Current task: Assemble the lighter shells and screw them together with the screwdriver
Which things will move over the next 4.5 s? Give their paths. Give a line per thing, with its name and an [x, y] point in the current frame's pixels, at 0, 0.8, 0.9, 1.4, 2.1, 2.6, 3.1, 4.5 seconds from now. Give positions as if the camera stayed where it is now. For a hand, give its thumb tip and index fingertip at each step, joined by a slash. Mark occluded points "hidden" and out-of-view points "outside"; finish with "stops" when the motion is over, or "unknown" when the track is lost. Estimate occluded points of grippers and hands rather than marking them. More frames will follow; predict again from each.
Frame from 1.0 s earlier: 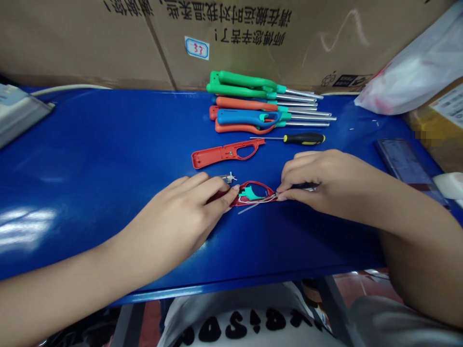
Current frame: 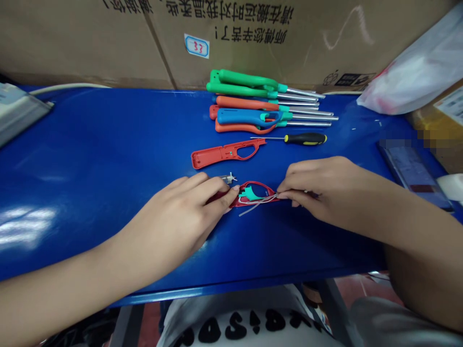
red lighter body with teal trigger and metal barrel: [252, 196] [251, 197] [250, 197] [251, 197] [250, 195] [250, 194] [249, 194] [241, 199]
clear gas tank with valve: [226, 179] [226, 179] [226, 179] [226, 179] [226, 179] [226, 179] [226, 179] [223, 195]
left hand: [229, 208]/[241, 194] [226, 209]/[240, 195] [225, 208]/[240, 194] [226, 210]/[240, 194] [243, 214]/[242, 213] [238, 219]/[244, 214] [237, 218]/[245, 212] [221, 194]/[233, 203]
right hand: [289, 191]/[283, 202] [276, 195]/[284, 200] [277, 191]/[283, 199] [271, 202]/[272, 205] [271, 194]/[270, 202] [270, 199]/[268, 199] [269, 190]/[262, 191] [251, 196]/[252, 203]

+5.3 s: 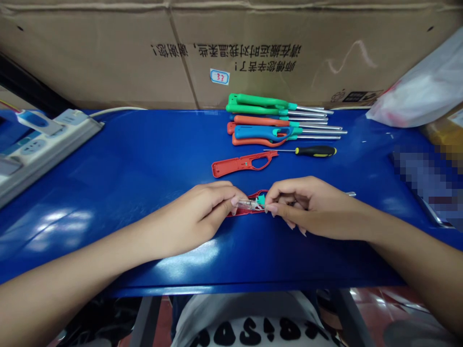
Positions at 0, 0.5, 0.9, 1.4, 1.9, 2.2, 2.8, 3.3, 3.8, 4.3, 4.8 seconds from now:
left hand: [242, 201]/[251, 214] [244, 201]/[252, 214] [245, 204]/[257, 210] [245, 205]/[257, 213] [247, 206]/[258, 214] [247, 207]/[257, 217] [250, 202]/[258, 207] [249, 202]/[258, 210] [247, 204]/[261, 194] [248, 208]/[262, 199] [248, 207]/[260, 199]

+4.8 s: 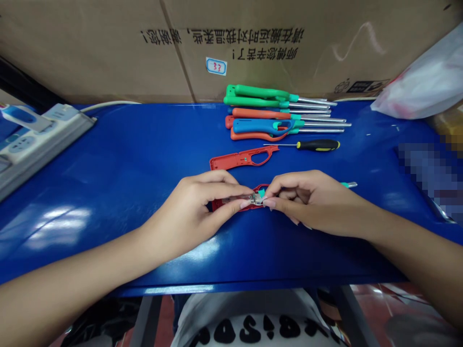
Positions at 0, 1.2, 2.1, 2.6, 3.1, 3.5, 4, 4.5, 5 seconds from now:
left hand: [247, 205]/[260, 196] [237, 201]/[242, 199] [234, 200]/[241, 196] [238, 210]/[263, 201] [237, 209]/[264, 201] [236, 208]/[261, 199] [238, 207]/[262, 199] [236, 207]/[255, 196] [233, 195]/[237, 190]
right hand: [264, 203]/[266, 209] [268, 205]/[250, 197] [279, 194]/[261, 180] [277, 198]/[279, 201] [278, 190]/[278, 196] [281, 192]/[278, 194] stops

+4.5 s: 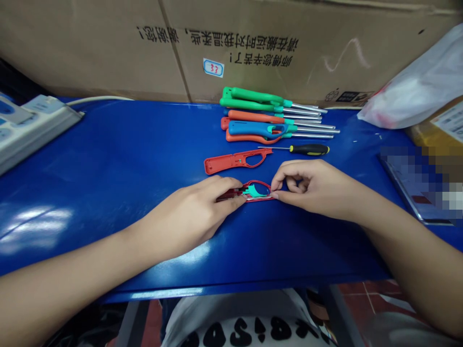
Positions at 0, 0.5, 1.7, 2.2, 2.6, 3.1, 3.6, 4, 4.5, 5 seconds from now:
red lighter shell cover: [237, 160] [237, 160] [237, 160] [238, 160] [236, 160] [254, 168] [253, 174] [250, 186] [243, 193] [243, 194]
clear gas tank with valve: [232, 195] [228, 197] [223, 199] [225, 199] [225, 199] [225, 199] [225, 199] hidden hidden hidden
left hand: [229, 208]/[249, 198] [227, 196]/[230, 191] [215, 203]/[218, 198] [216, 163]/[216, 152] [218, 164]/[212, 157] [231, 159]/[228, 160] [231, 194]/[239, 168] [223, 199]/[233, 184] [217, 204]/[229, 191] [222, 205]/[231, 191]
right hand: [274, 193]/[274, 194] [272, 193]/[274, 196] [272, 194]/[275, 196] [278, 188]/[280, 192] [278, 178]/[277, 180] [285, 167]/[272, 167] [276, 177]/[266, 163] [267, 196]/[258, 175] [259, 200]/[250, 186] [259, 200]/[250, 185]

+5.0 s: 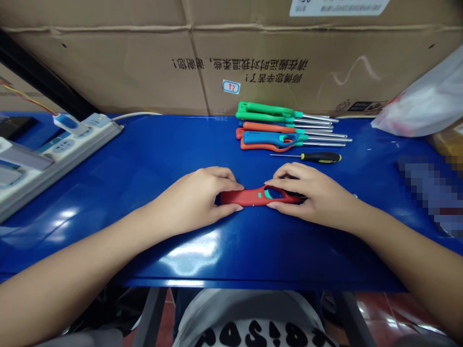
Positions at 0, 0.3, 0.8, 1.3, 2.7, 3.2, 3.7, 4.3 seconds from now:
red lighter body with teal trigger and metal barrel: [262, 200] [262, 199] [261, 199] [262, 197] [268, 178] [270, 182] [267, 182] [266, 189]
red lighter shell cover: [257, 197] [257, 196] [256, 196] [259, 192] [265, 175] [266, 177] [263, 177] [262, 185]
left hand: [238, 206]/[245, 194] [239, 206]/[247, 194] [240, 209]/[245, 194] [247, 202]/[243, 193] [249, 189]/[251, 175] [245, 190]/[255, 179] [251, 168]/[250, 167] [256, 198]/[261, 183]
right hand: [271, 203]/[263, 189] [272, 204]/[264, 189] [271, 206]/[263, 187] [275, 202]/[265, 188] [295, 177]/[299, 179] [295, 180]/[298, 180] [280, 192]/[270, 171] [276, 195]/[265, 182]

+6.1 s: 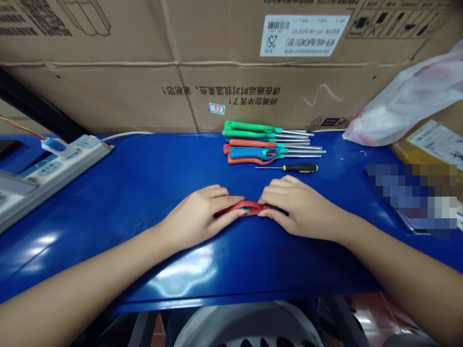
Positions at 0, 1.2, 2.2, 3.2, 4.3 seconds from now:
red lighter body with teal trigger and metal barrel: [245, 210] [239, 201] [238, 214] [215, 254] [243, 230]
red lighter shell cover: [242, 207] [234, 200] [232, 212] [208, 256] [241, 228]
teal collar sleeve: hidden [304, 198] [276, 194] [257, 229] [254, 224]
left hand: [242, 213]/[248, 202] [219, 209]/[222, 199] [238, 200]/[238, 229] [259, 232]/[248, 251] [246, 234]/[235, 239]
right hand: [260, 211]/[264, 212] [296, 191]/[297, 184] [276, 198]/[270, 197] [258, 229]/[262, 228] [267, 223]/[265, 233]

